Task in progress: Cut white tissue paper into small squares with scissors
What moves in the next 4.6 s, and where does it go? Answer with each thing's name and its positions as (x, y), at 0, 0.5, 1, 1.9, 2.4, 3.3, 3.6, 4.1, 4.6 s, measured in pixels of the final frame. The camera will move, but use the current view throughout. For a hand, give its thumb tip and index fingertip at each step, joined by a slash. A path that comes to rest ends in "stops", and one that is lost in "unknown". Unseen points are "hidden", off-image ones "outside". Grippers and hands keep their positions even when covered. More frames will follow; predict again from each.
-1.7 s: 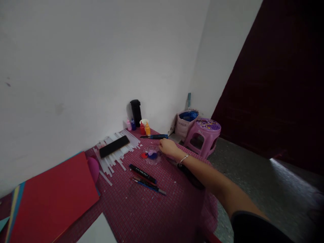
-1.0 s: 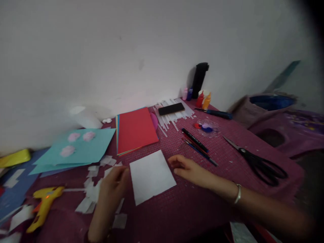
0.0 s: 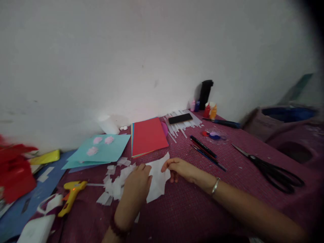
white tissue paper sheet: (156, 178) (162, 178) (163, 170) (160, 167) stops
left hand: (150, 176)/(153, 172) (161, 168)/(162, 173) (166, 172)/(166, 173) (163, 174)/(164, 174) (166, 173)/(168, 175) (165, 176)/(165, 180) (165, 174)/(165, 178) (169, 177)/(169, 179) (168, 174)/(168, 178)
right hand: (170, 170)/(164, 172) (168, 172)/(168, 173) (169, 171)/(167, 172) (168, 173)/(169, 171) (167, 172)/(169, 175) (169, 178)/(167, 179) (168, 177)/(168, 178) (169, 176)/(169, 175) (170, 175)/(169, 175)

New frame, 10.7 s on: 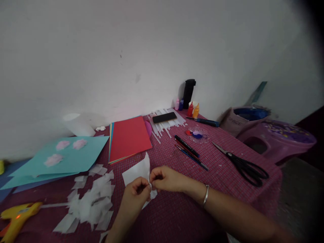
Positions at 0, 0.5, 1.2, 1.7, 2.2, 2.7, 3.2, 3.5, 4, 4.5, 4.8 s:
left hand: (151, 186)/(149, 190) (149, 187)/(150, 188) (152, 185)/(151, 190) (151, 186)/(151, 191) (150, 186)/(151, 190) (150, 186)/(151, 190) (149, 185)/(150, 189) (149, 185)/(149, 190) (147, 182)/(147, 184) (149, 182)/(151, 184) (145, 181)/(146, 185)
right hand: (153, 186)/(151, 187) (154, 185)/(152, 185) (152, 185)/(152, 184) (152, 185)/(151, 186) (152, 185)/(151, 186) (152, 185)/(151, 186) (152, 182)/(151, 183) (153, 184)/(151, 186) (152, 179)/(152, 180) stops

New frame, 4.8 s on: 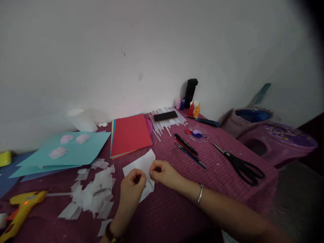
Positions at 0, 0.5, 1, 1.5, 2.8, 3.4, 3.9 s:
left hand: (145, 175)/(145, 179) (149, 176)/(150, 177) (145, 178)/(147, 181) (151, 176)/(151, 177) (146, 173)/(146, 177) (153, 178)/(153, 182) (150, 173)/(149, 173)
right hand: (150, 173)/(151, 175) (150, 174)/(151, 176) (150, 178)/(150, 178) (153, 175)/(153, 176) (155, 176)/(154, 176) (156, 175)/(157, 173) (157, 173)/(157, 173)

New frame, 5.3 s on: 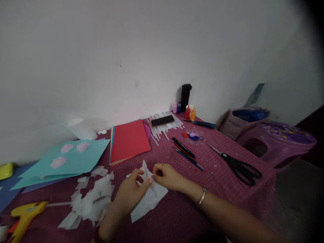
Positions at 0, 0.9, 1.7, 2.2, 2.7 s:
white tissue paper sheet: (149, 193) (149, 186) (148, 182) (144, 189) (145, 191)
left hand: (150, 179)/(145, 176) (126, 169)/(124, 176) (137, 184)/(138, 184) (141, 181)/(139, 178) (141, 178)/(135, 184)
right hand: (153, 177)/(154, 178) (157, 170)/(157, 169) (163, 160)/(162, 158) (137, 180)/(137, 178) (134, 182)/(141, 179)

